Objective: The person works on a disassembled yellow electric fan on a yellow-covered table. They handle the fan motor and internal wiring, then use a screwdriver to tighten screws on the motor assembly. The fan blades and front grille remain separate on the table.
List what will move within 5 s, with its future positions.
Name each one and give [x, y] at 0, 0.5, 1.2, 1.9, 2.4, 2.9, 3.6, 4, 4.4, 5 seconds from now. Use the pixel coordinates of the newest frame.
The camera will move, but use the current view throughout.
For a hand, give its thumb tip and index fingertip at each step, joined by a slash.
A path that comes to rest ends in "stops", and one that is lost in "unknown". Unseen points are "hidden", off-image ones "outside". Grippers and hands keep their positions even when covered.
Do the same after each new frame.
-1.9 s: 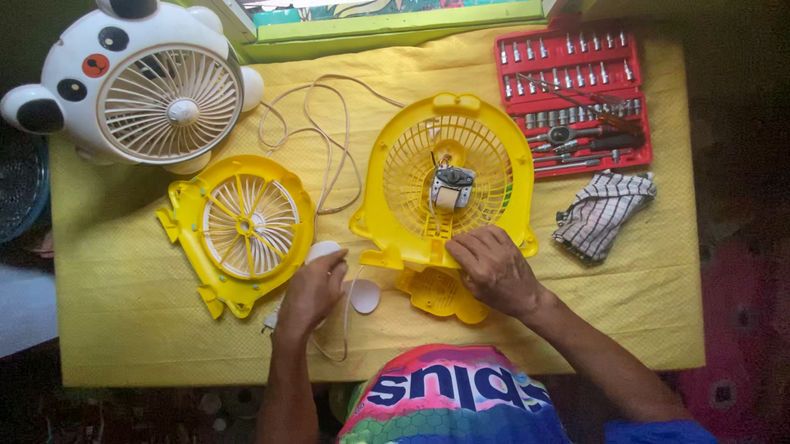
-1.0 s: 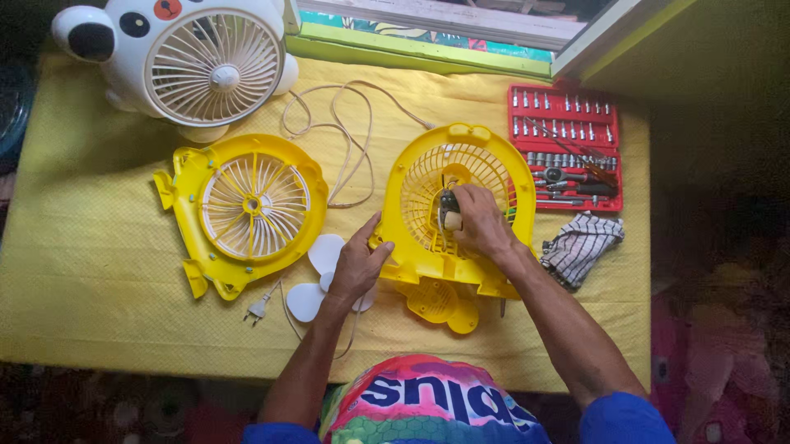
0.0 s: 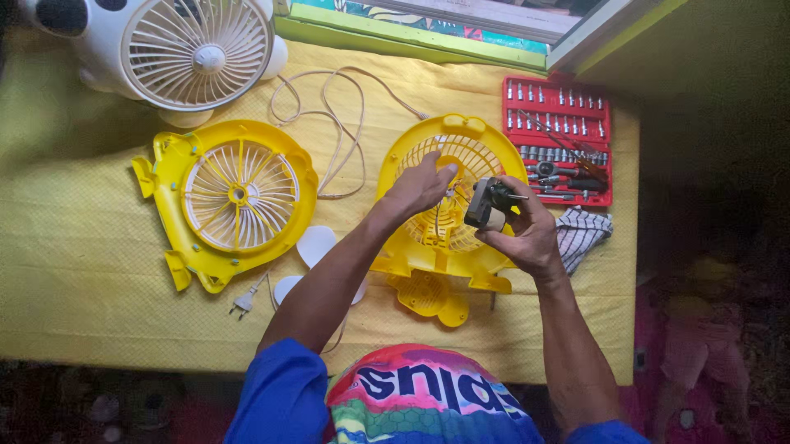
fan motor: [490, 205] [499, 204] [493, 190] [452, 202] [441, 201] [441, 200] [465, 206] [455, 213] [453, 213] [445, 209]
small round wired switch: hidden [442, 184] [421, 191] hidden hidden hidden hidden hidden hidden [442, 153]
left hand: [453, 168]/[435, 151] [449, 168]/[434, 151] [435, 176]/[439, 172] [409, 214]/[415, 210] [410, 200]/[411, 200] [409, 202]/[411, 207] [426, 176]/[431, 173] [449, 168]/[451, 160] [452, 172]/[442, 157] [447, 168]/[446, 159]
right hand: [480, 237]/[499, 179] [499, 235]/[503, 183] [480, 219]/[502, 173] [448, 225]/[461, 180] [441, 222]/[445, 180] [442, 218]/[444, 175] [464, 225]/[472, 183] [462, 230]/[458, 194] [460, 228]/[457, 191] [456, 223]/[449, 190]

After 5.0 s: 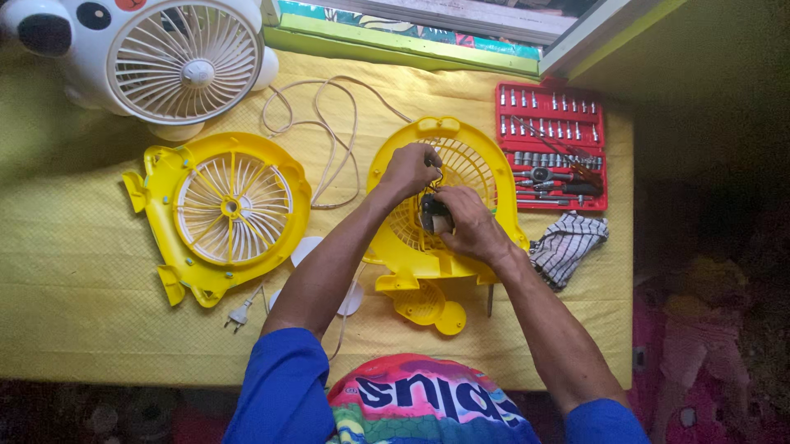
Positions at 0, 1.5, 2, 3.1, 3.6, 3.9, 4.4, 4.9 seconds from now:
yellow rear fan housing: [442, 201] [431, 204] [429, 220] [458, 205] stops
fan motor: [436, 215] [425, 219] [425, 219] [447, 214] [450, 214] [447, 209] [450, 212] [453, 204]
small round wired switch: [432, 159] [421, 181] stops
left hand: [437, 173]/[436, 165] [375, 214]/[357, 184] [363, 236]/[356, 201] [441, 208]/[415, 183] [451, 206]/[422, 182] [450, 202]/[422, 184] [440, 207]/[413, 193] [434, 195]/[410, 186]
right hand: [447, 229]/[438, 196] [485, 216]/[506, 189] [491, 243]/[505, 225] [480, 213]/[476, 194] [481, 204]/[480, 183] [463, 193]/[463, 175] [465, 191]/[464, 180] [467, 185]/[467, 176]

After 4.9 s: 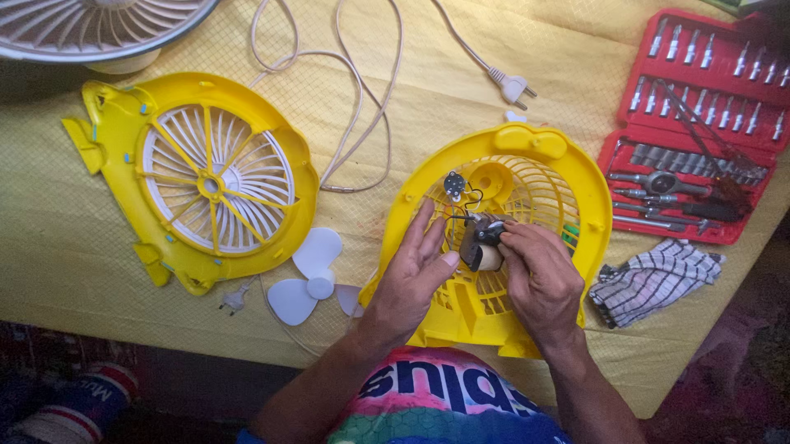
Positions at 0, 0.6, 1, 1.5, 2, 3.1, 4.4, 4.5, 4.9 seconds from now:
small round wired switch: [454, 185] [454, 185] [454, 185] [454, 185] [454, 185] [481, 185] [498, 197] [496, 195] [492, 191]
left hand: [451, 258]/[429, 206] [461, 243]/[446, 190] [458, 244]/[447, 194] [454, 242]/[443, 190] [455, 246]/[445, 191] [477, 228]/[456, 176] [469, 224]/[465, 179] [470, 219]/[463, 173] [471, 224]/[469, 180]
right hand: [506, 244]/[508, 236] [507, 254]/[510, 245] [496, 254]/[498, 242] [486, 258]/[487, 245] [504, 253]/[506, 233] [517, 221]/[509, 195] [519, 204]/[522, 191] [515, 203]/[515, 187] [513, 203]/[513, 180]

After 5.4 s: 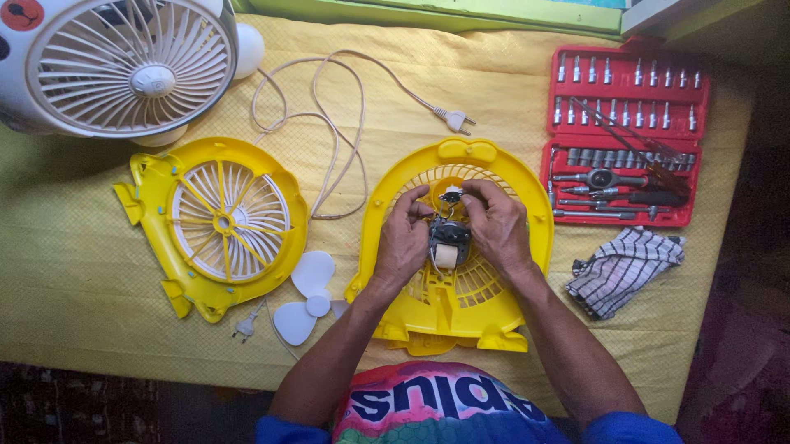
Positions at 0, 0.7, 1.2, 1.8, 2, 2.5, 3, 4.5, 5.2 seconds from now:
left hand: [421, 223]/[425, 188] [440, 214]/[429, 182] [445, 215]/[428, 178] [440, 207]/[426, 176] [439, 205]/[425, 177] [438, 202]/[417, 183] [440, 201]/[424, 183] [452, 215]/[434, 169] [448, 210]/[424, 164]

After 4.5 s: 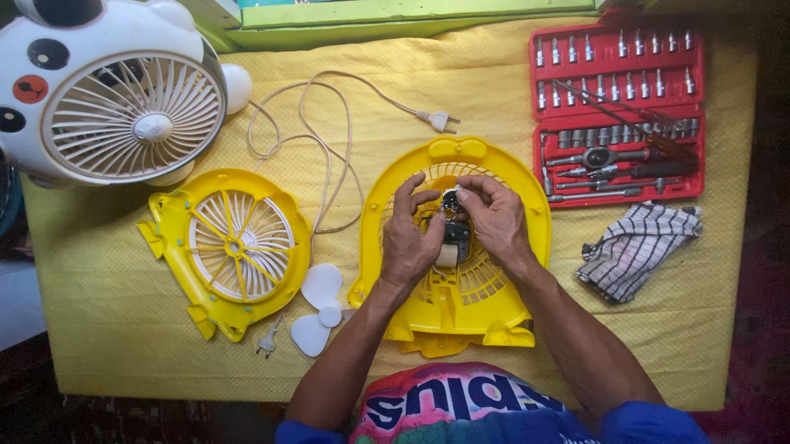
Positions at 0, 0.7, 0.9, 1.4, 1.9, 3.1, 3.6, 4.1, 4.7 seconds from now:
left hand: [442, 216]/[417, 174] [438, 211]/[408, 170] [437, 209]/[407, 170] [436, 210]/[410, 170] [426, 200]/[421, 172] [433, 198]/[420, 168] [431, 194]/[422, 182] [433, 195]/[424, 180] [438, 200]/[425, 176]

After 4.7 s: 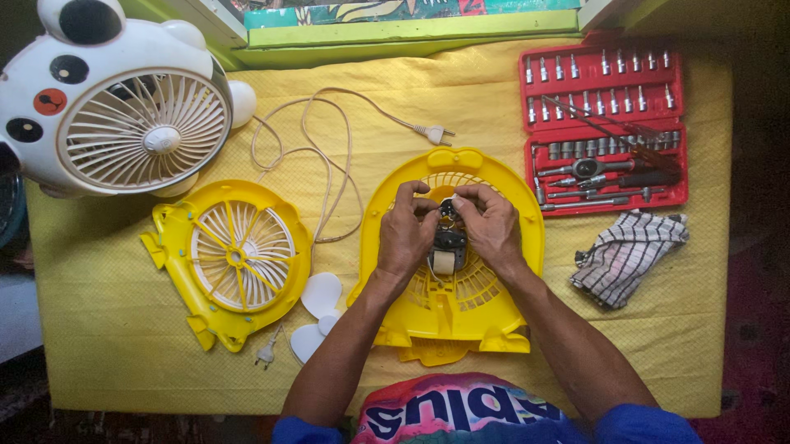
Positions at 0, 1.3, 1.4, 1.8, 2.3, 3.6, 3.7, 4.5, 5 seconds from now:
left hand: [436, 211]/[423, 188] [441, 209]/[423, 192] [441, 207]/[425, 189] [443, 232]/[434, 200] [427, 221]/[423, 212] [421, 215]/[416, 204] stops
right hand: [458, 201]/[457, 194] [460, 202]/[462, 196] [460, 200]/[462, 195] [464, 199]/[466, 190] [461, 200]/[465, 192] [454, 216]/[434, 197] [453, 216]/[433, 197] [455, 212]/[444, 199] [460, 216]/[452, 203]

